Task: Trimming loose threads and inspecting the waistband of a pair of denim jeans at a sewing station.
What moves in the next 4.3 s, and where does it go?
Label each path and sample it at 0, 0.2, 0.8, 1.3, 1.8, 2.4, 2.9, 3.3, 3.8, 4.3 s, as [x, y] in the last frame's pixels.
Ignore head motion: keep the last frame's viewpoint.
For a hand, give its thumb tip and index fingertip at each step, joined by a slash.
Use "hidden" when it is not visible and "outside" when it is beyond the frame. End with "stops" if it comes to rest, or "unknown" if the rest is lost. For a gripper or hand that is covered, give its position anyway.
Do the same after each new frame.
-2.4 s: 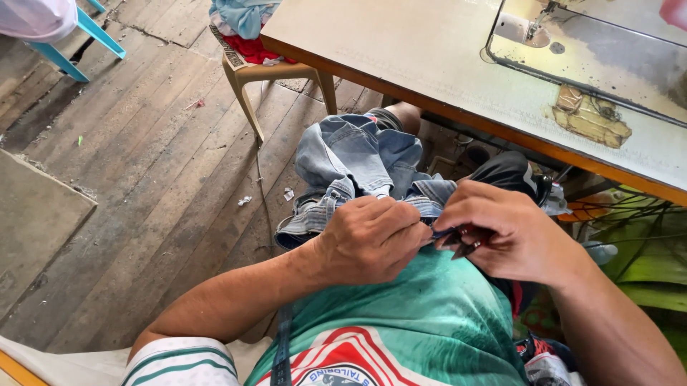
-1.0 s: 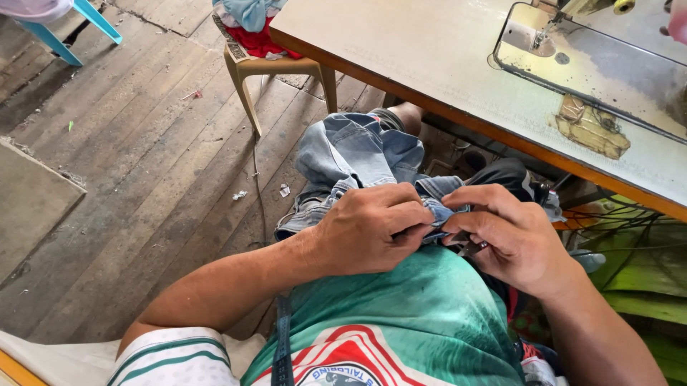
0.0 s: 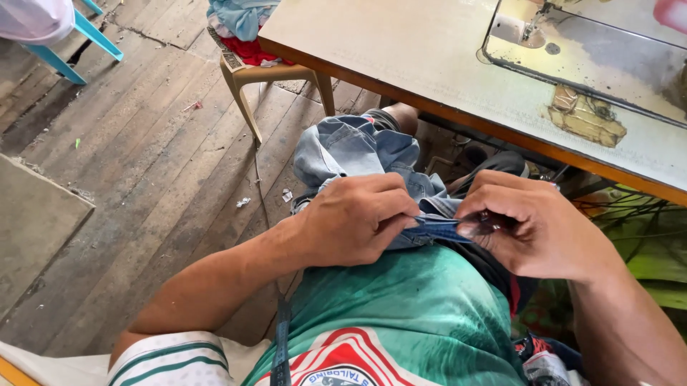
blue denim jeans: [363, 166] [364, 167] [367, 188] [356, 190] [373, 193] [376, 188] [361, 165] [404, 217] [383, 187] [373, 178]
thread snips with dark red handles: [488, 223] [483, 230] [501, 218] [501, 197] [522, 203] [524, 224] [531, 208] [532, 201] [541, 211] [534, 232]
left hand: [412, 218]/[412, 216] [424, 224]/[427, 224] [344, 176]/[346, 180] [288, 142]/[288, 118] [369, 182]/[370, 188] [358, 183]/[368, 182] [443, 197]/[459, 196] [414, 154]/[421, 158] [409, 197]/[413, 181] [414, 207]/[419, 203]
right hand: [461, 227]/[457, 227] [437, 236]/[438, 222] [453, 209]/[458, 204] [448, 197]/[456, 191] [476, 208]/[469, 194] [486, 203]/[475, 191] [481, 211]/[471, 206] [483, 210]/[474, 205] [484, 211]/[475, 196] [479, 229]/[469, 211]

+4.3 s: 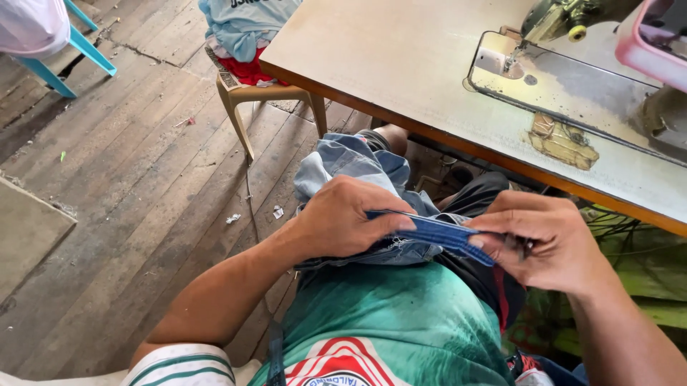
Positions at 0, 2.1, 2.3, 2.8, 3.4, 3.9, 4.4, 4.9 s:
blue denim jeans: [370, 193] [319, 17] [393, 10] outside outside outside [409, 2] [407, 10]
thread snips with dark red handles: [522, 244] outside [502, 88] [506, 103] [515, 112] [507, 119] [496, 126] [529, 119]
left hand: [410, 221]/[415, 217] outside outside [470, 37]/[476, 30] [489, 66]/[493, 56] [490, 77]/[488, 72] [507, 60]/[494, 64] [498, 102]/[494, 74]
right hand: [472, 242]/[461, 225] outside [487, 67]/[484, 81] [489, 99]/[493, 79] [505, 108]/[505, 87] [494, 113]/[495, 107] [488, 122]/[492, 121] [516, 119]/[505, 107]

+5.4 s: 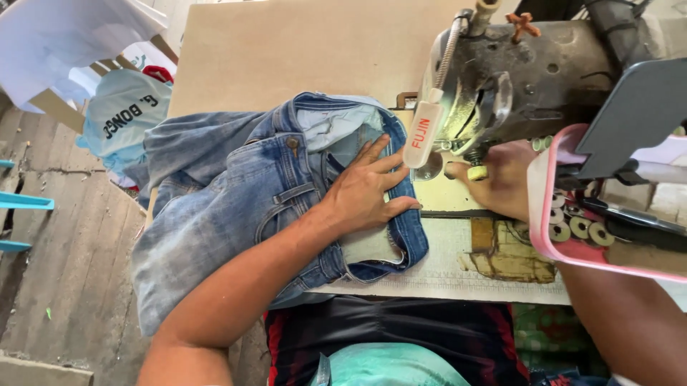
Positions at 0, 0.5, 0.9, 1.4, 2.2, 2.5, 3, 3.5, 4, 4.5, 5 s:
blue denim jeans: [252, 198] [252, 198] [252, 198] [252, 198] [251, 192] [253, 192] [246, 185] [250, 178] [260, 188] [256, 190] [245, 195]
left hand: [419, 206]/[409, 168] [417, 206]/[409, 169] [417, 207]/[414, 156] [427, 200]/[413, 119] [422, 183]/[417, 124] [408, 100]/[414, 101] [378, 94]/[401, 102] [383, 113]/[383, 117] [366, 168]/[370, 166] [370, 182]/[366, 181] [335, 154]/[343, 147]
right hand: [443, 178]/[452, 154] [443, 187]/[448, 185] [453, 186]/[455, 188] [490, 140]/[484, 136] [501, 142]/[478, 133] [508, 135]/[474, 123] [488, 123]/[464, 107] [527, 115]/[488, 105] [528, 110]/[502, 104] [494, 132]/[494, 114] [457, 161]/[469, 132]

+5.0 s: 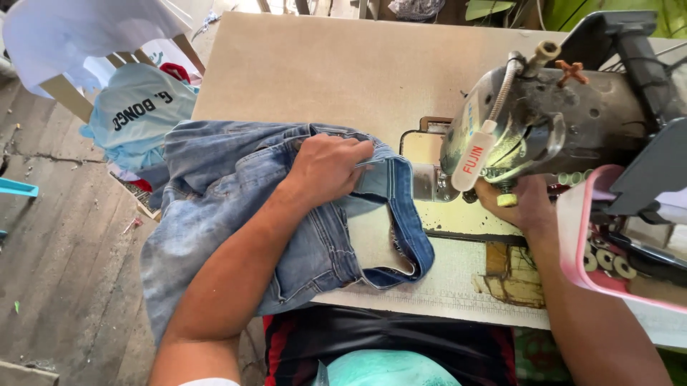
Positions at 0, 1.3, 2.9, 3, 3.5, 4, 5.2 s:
blue denim jeans: [268, 198] [269, 239] [230, 236] [228, 245] [213, 272] [216, 278] [216, 282]
thread snips with dark red handles: [558, 191] [558, 191] [518, 248] [474, 267] [348, 246] [354, 237] [355, 237]
left hand: [359, 165]/[368, 159] [317, 131]/[317, 127] [321, 211]/[326, 207] [333, 216]/[336, 213] [329, 253]/[336, 240] [330, 259]/[337, 244] [332, 261]/[341, 246]
right hand: [472, 182]/[485, 156] [401, 208]/[395, 189] [507, 257]/[496, 245] [461, 270]/[447, 263] [344, 259]/[340, 262] [354, 250]/[351, 257] [354, 250]/[352, 256]

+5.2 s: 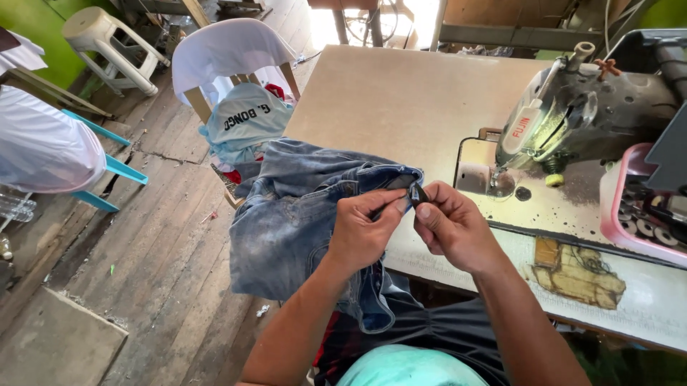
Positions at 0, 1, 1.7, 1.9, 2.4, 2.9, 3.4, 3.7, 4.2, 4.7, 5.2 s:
blue denim jeans: [306, 220] [308, 223] [312, 223] [308, 218] [312, 222] [320, 224] [321, 221] [322, 234] [315, 225] [330, 223] [347, 227]
thread snips with dark red handles: [420, 197] [419, 203] [422, 198] [419, 198] [425, 196] [431, 203] [431, 197] [450, 199] [580, 209] [582, 200] [582, 200]
left hand: [402, 204]/[410, 193] [403, 200]/[410, 192] [403, 202]/[409, 194] [400, 200]/[405, 193] [406, 206]/[410, 195] [414, 208]/[419, 196] [414, 215]/[423, 205] [391, 218]/[398, 210] [388, 194]/[397, 183] [393, 207]/[410, 201] [421, 201]/[439, 201]
right hand: [419, 205]/[416, 212] [414, 209]/[413, 215] [422, 203]/[417, 210] [416, 205]/[414, 213] [422, 204]/[421, 210] [431, 208]/[425, 212] [429, 204]/[424, 210] [444, 199]/[448, 210] [568, 214]/[581, 199] [422, 238]/[429, 218] [460, 245]/[450, 225]

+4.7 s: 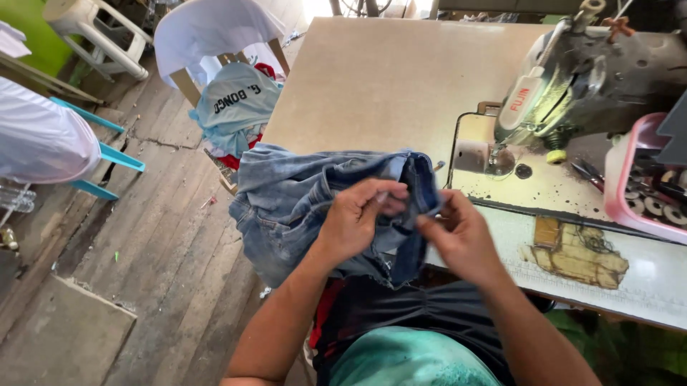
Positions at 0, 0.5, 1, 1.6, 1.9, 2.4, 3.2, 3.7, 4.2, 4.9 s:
blue denim jeans: [322, 209] [341, 212] [346, 215] [346, 213] [349, 212] [352, 217] [348, 220] [335, 220] [345, 217] [347, 214]
left hand: [387, 190]/[405, 183] [416, 183]/[435, 182] [424, 174]/[439, 173] [430, 195]/[427, 200] [418, 181]/[421, 182] [431, 188]/[444, 183] [370, 106]/[398, 106] [408, 221]/[427, 206] [417, 209]/[425, 209] [408, 226]/[405, 232]
right hand: [418, 221]/[426, 200] [459, 227]/[449, 206] [441, 202]/[432, 192] [452, 186]/[441, 190] [442, 184]/[431, 183] [442, 187]/[432, 181] [447, 200]/[443, 204] [445, 204]/[430, 202] [442, 205]/[428, 203] [432, 203]/[427, 208]

